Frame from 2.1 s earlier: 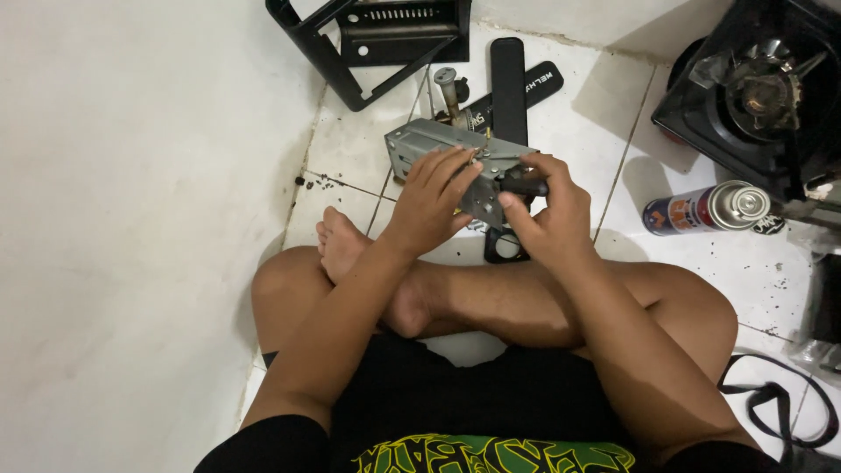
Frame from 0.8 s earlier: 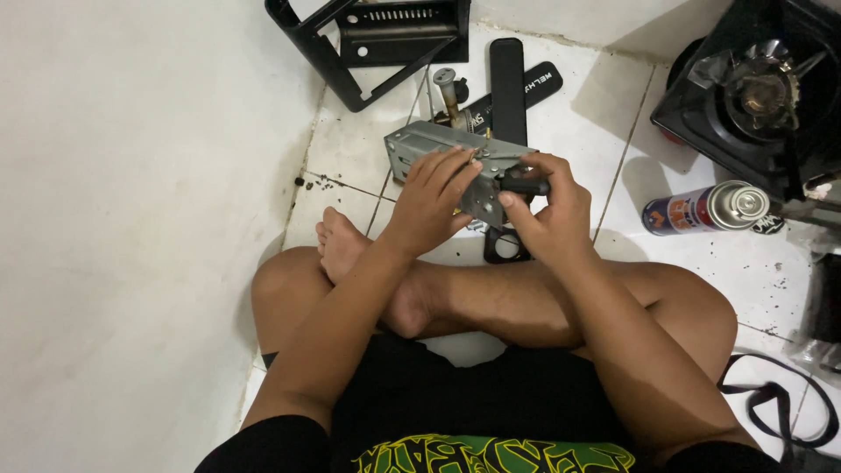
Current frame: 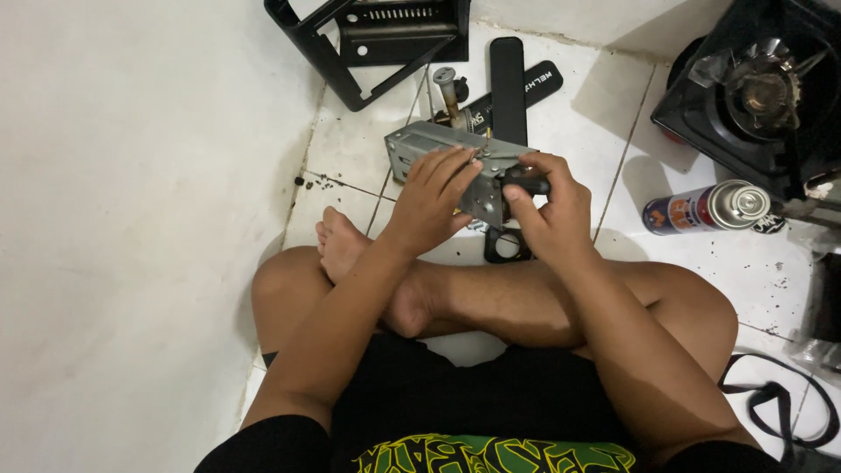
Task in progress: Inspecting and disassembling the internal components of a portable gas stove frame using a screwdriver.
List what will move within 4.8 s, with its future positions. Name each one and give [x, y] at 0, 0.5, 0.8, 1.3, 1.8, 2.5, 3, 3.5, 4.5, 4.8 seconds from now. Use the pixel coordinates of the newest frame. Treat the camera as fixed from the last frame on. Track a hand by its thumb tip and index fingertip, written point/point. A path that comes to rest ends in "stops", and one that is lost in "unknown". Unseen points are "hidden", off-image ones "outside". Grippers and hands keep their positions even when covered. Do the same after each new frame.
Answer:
gray metal stove valve bracket with black lever: [463, 168] [462, 168] [461, 167] [457, 165] [463, 165] [471, 172] [473, 176] [476, 177] [476, 186] [476, 186]
left hand: [473, 203]/[484, 161] [473, 203]/[484, 162] [476, 201]/[482, 156] [475, 203]/[479, 159] [470, 203]/[471, 154] [477, 206]/[466, 156] [484, 213]/[461, 156] [486, 215]/[466, 159] [484, 228]/[470, 164] [483, 229]/[471, 165]
right hand: [510, 186]/[524, 158] [515, 182]/[527, 159] [508, 187]/[526, 159] [511, 176]/[527, 158] [510, 183]/[512, 159] [487, 199]/[498, 173] [480, 202]/[492, 175] [486, 196]/[503, 169] [484, 204]/[489, 190] [482, 206]/[489, 190]

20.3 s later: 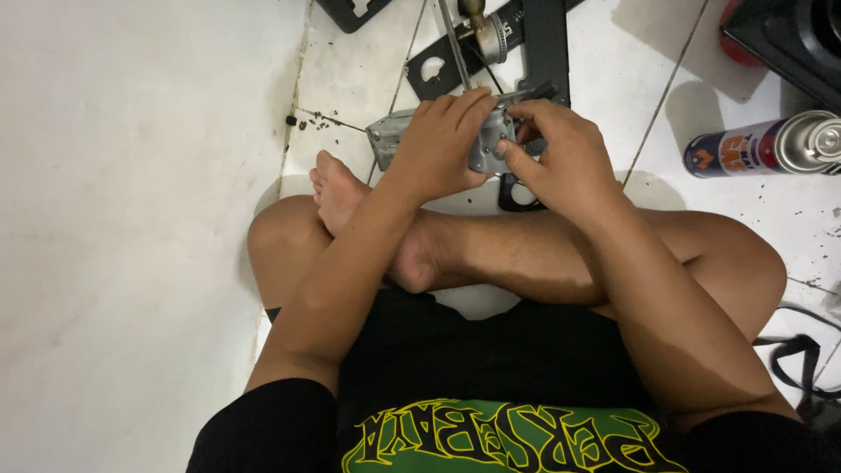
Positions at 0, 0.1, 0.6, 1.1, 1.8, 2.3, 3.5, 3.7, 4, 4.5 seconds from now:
left hand: [486, 172]/[494, 96] [483, 167]/[493, 95] [483, 163]/[495, 93] [482, 165]/[493, 92] [482, 162]/[494, 90] [480, 159]/[492, 89] [478, 164]/[492, 93] [484, 169]/[492, 95] [490, 165]/[496, 93] [490, 177]/[503, 114]
right hand: [505, 141]/[512, 112] [508, 146]/[511, 111] [510, 147]/[513, 109] [510, 147]/[512, 108] [511, 147]/[512, 107] [509, 145]/[512, 105] [507, 149]/[511, 111] [505, 139]/[510, 109] [504, 134]/[513, 106] [512, 166]/[517, 140]

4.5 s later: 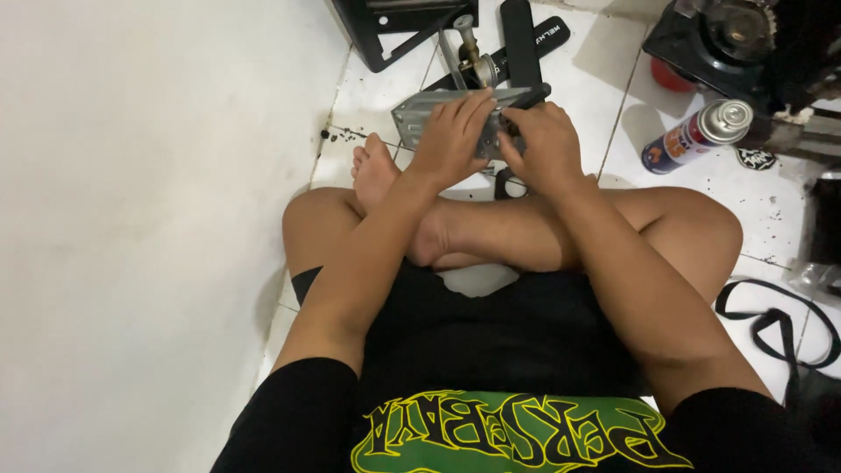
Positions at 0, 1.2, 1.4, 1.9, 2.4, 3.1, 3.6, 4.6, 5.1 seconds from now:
gray metal stove valve bracket with black lever: [467, 122] [486, 49] [489, 41] [480, 40] [475, 39] [497, 39] [525, 55] [545, 39] [472, 63]
left hand: [484, 160]/[493, 99] [509, 81]/[522, 29] [511, 82]/[517, 19] [499, 88]/[501, 16] [497, 81]/[497, 20] [512, 104]/[535, 42] [559, 103]/[575, 61] [568, 100]/[585, 37] [494, 112]/[505, 48]
right hand: [502, 136]/[505, 113] [534, 83]/[536, 55] [533, 65]/[536, 39] [527, 49]/[528, 24] [525, 50]/[551, 8] [580, 80]/[615, 45] [638, 115]/[677, 78] [634, 78]/[659, 33] [533, 77]/[541, 49]

